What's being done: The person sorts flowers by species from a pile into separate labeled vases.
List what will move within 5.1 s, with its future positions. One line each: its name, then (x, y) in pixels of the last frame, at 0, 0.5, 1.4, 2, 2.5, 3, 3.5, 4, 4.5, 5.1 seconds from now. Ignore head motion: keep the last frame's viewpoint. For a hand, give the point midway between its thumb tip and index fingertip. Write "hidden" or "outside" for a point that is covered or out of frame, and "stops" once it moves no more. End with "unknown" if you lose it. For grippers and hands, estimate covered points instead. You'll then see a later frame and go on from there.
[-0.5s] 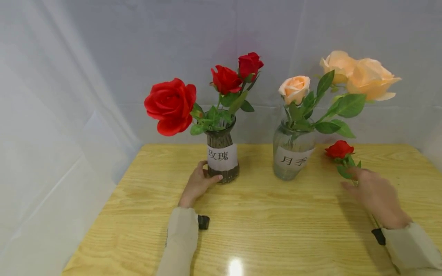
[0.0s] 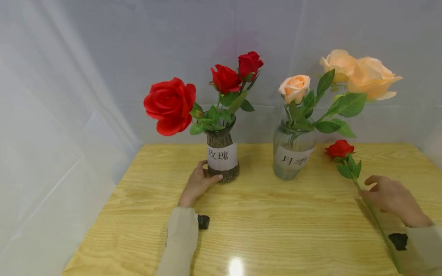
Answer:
red rose with long green stem: (353, 175) (353, 175) (357, 170) (360, 164) (362, 159) (366, 158) (381, 159) (386, 158) stops

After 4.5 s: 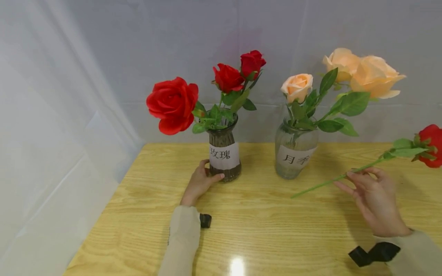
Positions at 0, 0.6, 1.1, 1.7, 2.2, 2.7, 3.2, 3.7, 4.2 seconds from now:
red rose with long green stem: (387, 157) (389, 159) (388, 155) (384, 151) (377, 146) (371, 138) (364, 134) (353, 125) hidden
right hand: (345, 171) (343, 166) (333, 159) (324, 153) (314, 141) (308, 129) (306, 122) (290, 117) unknown

